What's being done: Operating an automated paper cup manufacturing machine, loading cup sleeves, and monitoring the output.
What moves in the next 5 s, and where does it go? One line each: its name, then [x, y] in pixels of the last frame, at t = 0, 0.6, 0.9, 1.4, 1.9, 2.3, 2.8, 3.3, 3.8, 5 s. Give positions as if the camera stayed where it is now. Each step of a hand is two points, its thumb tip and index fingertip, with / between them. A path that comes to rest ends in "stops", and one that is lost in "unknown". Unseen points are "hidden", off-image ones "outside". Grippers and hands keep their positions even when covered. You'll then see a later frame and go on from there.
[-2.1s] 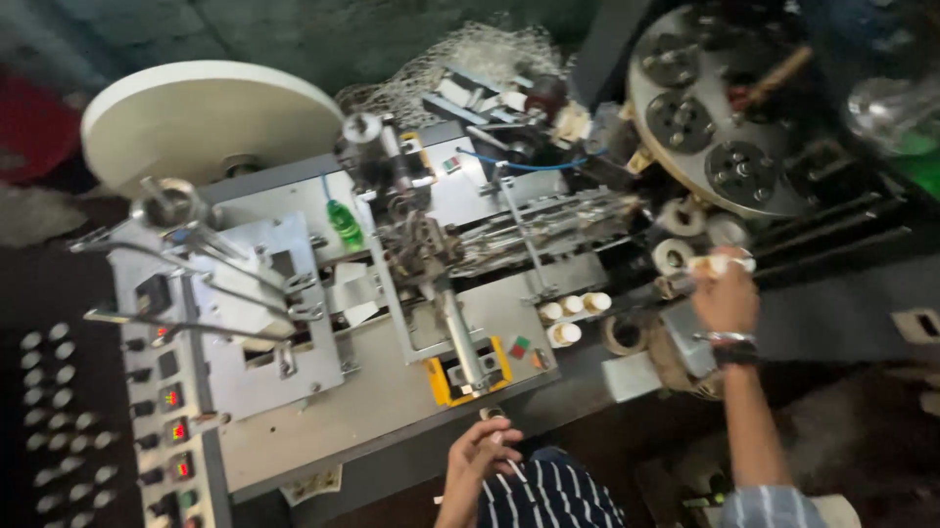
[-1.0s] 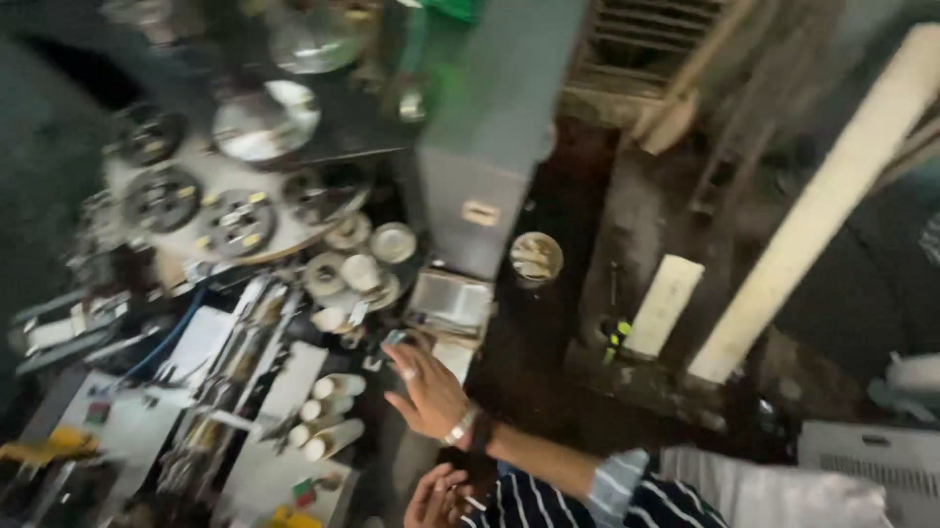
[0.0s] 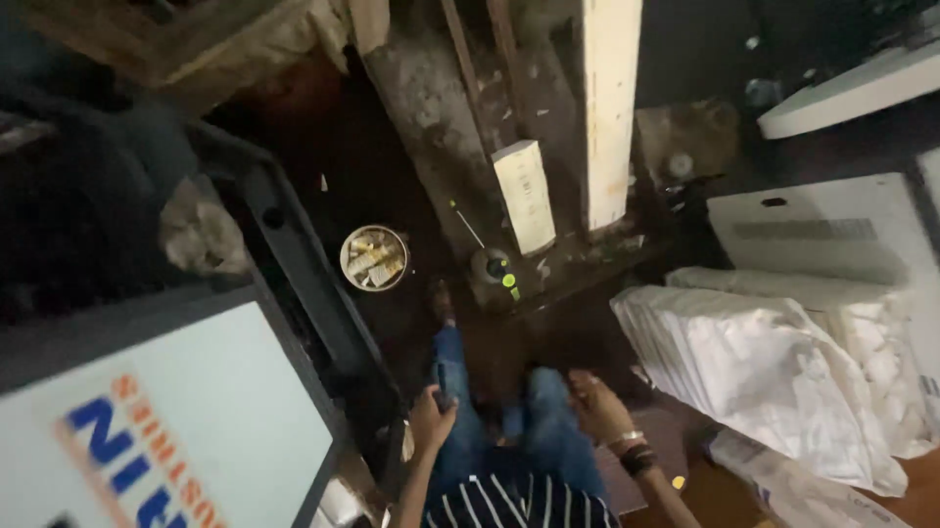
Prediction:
large stack of printed cup sleeves: [515, 158] [515, 158] [514, 162] [505, 177] [511, 220] [482, 398] [458, 416] [459, 424] [470, 379] [500, 385]
left hand: [457, 395]/[436, 379] [463, 401]/[448, 382] [461, 396]/[442, 380] [458, 393]/[441, 384] [452, 396]/[436, 388] [484, 421]/[491, 418] [440, 437]/[453, 407] [477, 418]/[459, 393] [489, 380]/[465, 367] [537, 394]/[524, 371]
right hand: [570, 395]/[573, 369] [536, 200]/[526, 169] [535, 180]/[520, 153] [527, 195]/[511, 162] [518, 258]/[539, 216] [501, 429]/[522, 373] [470, 439]/[472, 418] [507, 406]/[482, 395] [521, 409]/[505, 407] [477, 240]/[476, 244]

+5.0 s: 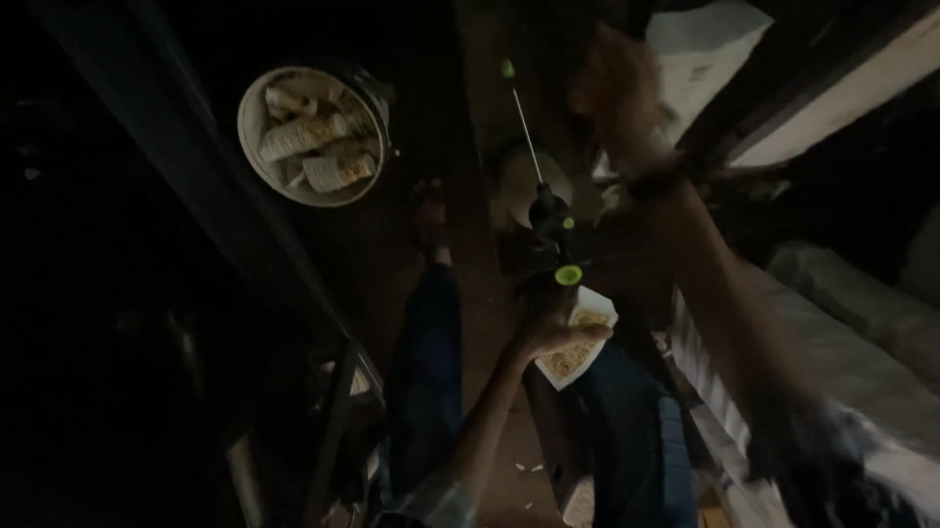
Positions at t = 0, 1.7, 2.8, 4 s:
large stack of printed cup sleeves: [576, 337] [490, 396] [494, 381] outside
left hand: [607, 337]/[583, 289] [485, 392]/[483, 377] [487, 376]/[481, 363] outside
right hand: [584, 82]/[579, 89] [657, 31]/outside [687, 20]/[688, 31] outside

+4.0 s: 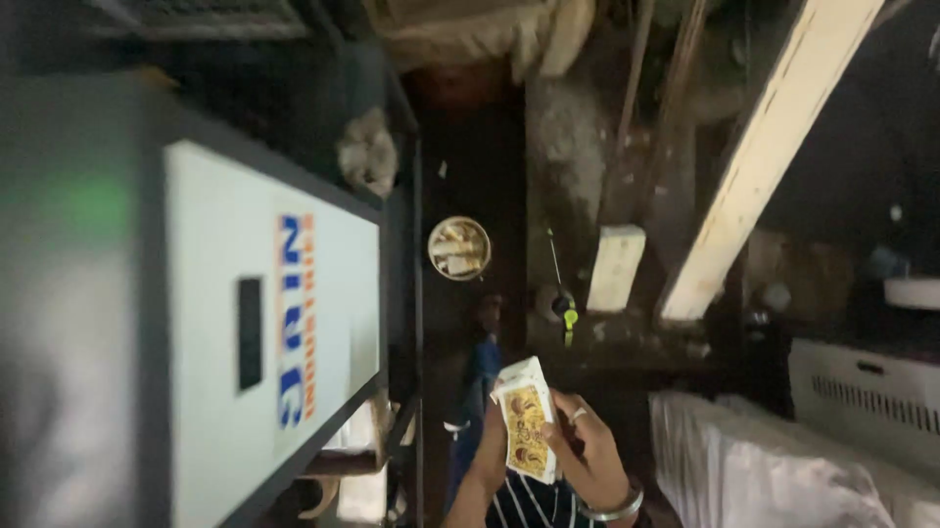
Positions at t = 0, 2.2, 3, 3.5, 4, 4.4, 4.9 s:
large stack of printed cup sleeves: [526, 421] outside outside outside outside outside outside
left hand: [496, 391]/[526, 387] outside outside outside outside outside outside
right hand: [546, 426]/[548, 393] outside outside outside outside outside outside

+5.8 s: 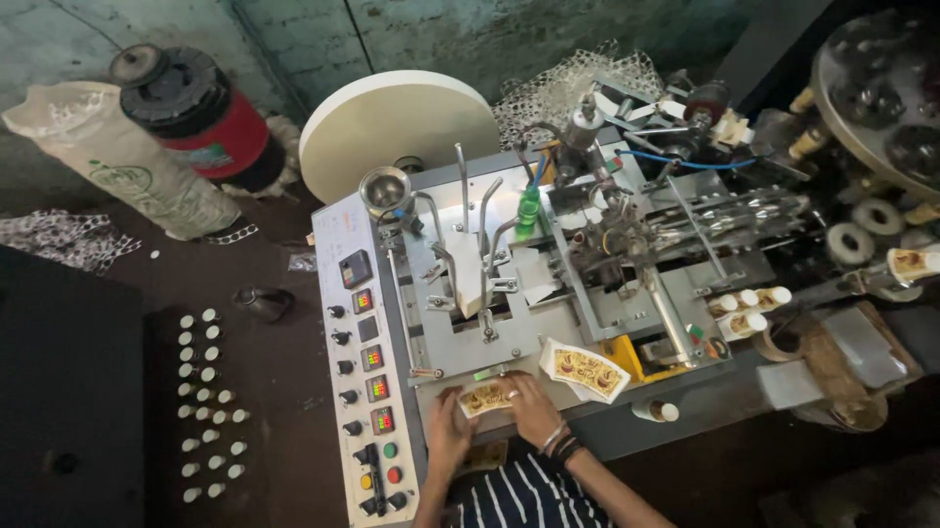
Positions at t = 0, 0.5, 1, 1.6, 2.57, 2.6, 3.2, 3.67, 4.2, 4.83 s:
large stack of printed cup sleeves: [585, 371] [583, 372] [614, 353] [614, 353] [614, 353] [614, 353] [594, 373] [587, 367] [587, 367] [584, 345]
small bundle of printed cup sleeves: hidden hidden [588, 378] [543, 420] [505, 395] [505, 394] [499, 399] [499, 390] [499, 390] hidden
small bundle of printed cup sleeves: hidden hidden hidden hidden hidden hidden hidden [603, 422] [551, 425] [506, 385]
left hand: [478, 417]/[460, 386] [478, 423]/[457, 390] [524, 419]/[502, 377] [551, 428]/[540, 383] [492, 420]/[472, 382] [490, 420]/[469, 381] [479, 425]/[464, 385] [546, 430]/[538, 391] [518, 419]/[512, 407] [479, 418]/[456, 383]
right hand: [504, 404]/[501, 376] [586, 403]/[596, 373] [581, 407]/[598, 376] [550, 452]/[550, 421] [521, 408]/[519, 372] [519, 405]/[516, 371] [598, 401]/[607, 374] [555, 450]/[551, 412] [529, 455]/[533, 439] [583, 380]/[591, 348]

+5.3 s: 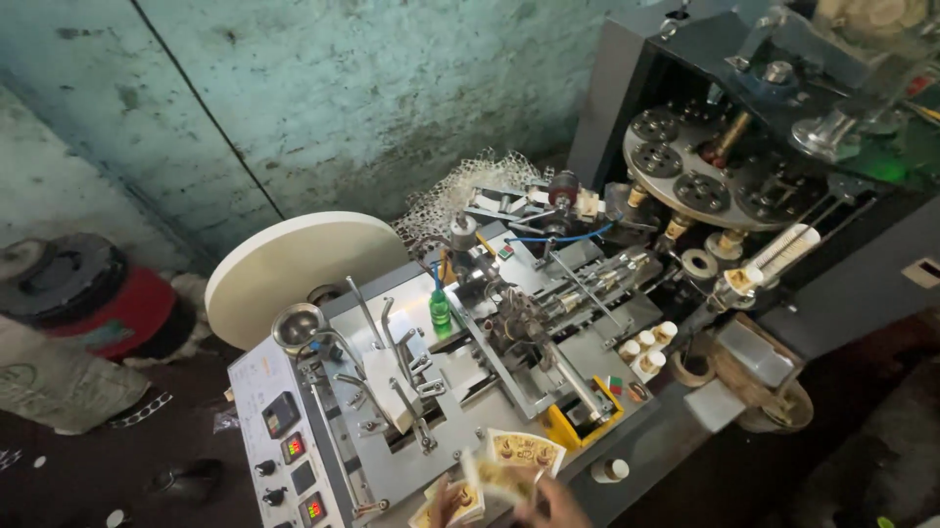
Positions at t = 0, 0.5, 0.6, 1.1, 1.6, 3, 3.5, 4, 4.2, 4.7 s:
large stack of printed cup sleeves: [526, 452] [526, 452] [526, 452] [526, 452] [584, 428] [576, 439] stops
small bundle of printed cup sleeves: [499, 478] [510, 510] [515, 506] [503, 471] [499, 463] hidden hidden hidden hidden hidden
small bundle of printed cup sleeves: hidden hidden hidden hidden hidden hidden hidden [523, 496] [510, 498] [495, 473]
left hand: [475, 486]/[463, 461] [503, 502]/[495, 492] [510, 495]/[501, 481] [495, 495]/[476, 457] [488, 494]/[463, 454] [477, 500]/[460, 458] [479, 500]/[456, 459] [516, 500]/[508, 472] [513, 503]/[502, 489] [486, 501]/[464, 462]

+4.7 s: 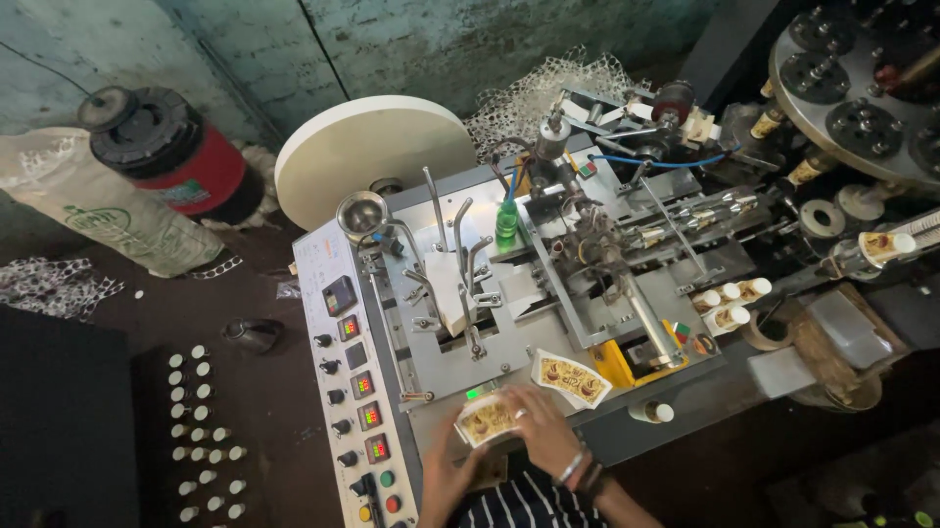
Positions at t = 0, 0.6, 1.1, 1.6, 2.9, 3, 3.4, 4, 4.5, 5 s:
large stack of printed cup sleeves: [571, 378] [551, 379] [549, 385] [549, 385] [562, 387] [563, 387] [554, 388] stops
small bundle of printed cup sleeves: hidden hidden [517, 448] [495, 462] [488, 422] [488, 425] [481, 417] [481, 417] hidden hidden
small bundle of printed cup sleeves: hidden hidden hidden hidden hidden hidden [535, 448] [489, 463] [482, 429] [482, 431]
left hand: [483, 447]/[458, 410] [468, 449]/[438, 408] [513, 457]/[488, 406] [504, 460]/[490, 439] [470, 455]/[451, 411] [470, 456]/[451, 412] [517, 447]/[508, 410] [492, 452]/[481, 429] [471, 457]/[443, 423] [478, 456]/[447, 416]
right hand: [511, 434]/[505, 395] [567, 402]/[572, 370] [525, 471]/[515, 434] [512, 502]/[509, 464] [571, 412]/[579, 379] [575, 410]/[582, 380] [535, 465]/[528, 427] [509, 480]/[512, 456] [529, 423]/[537, 386] [562, 413]/[573, 382]

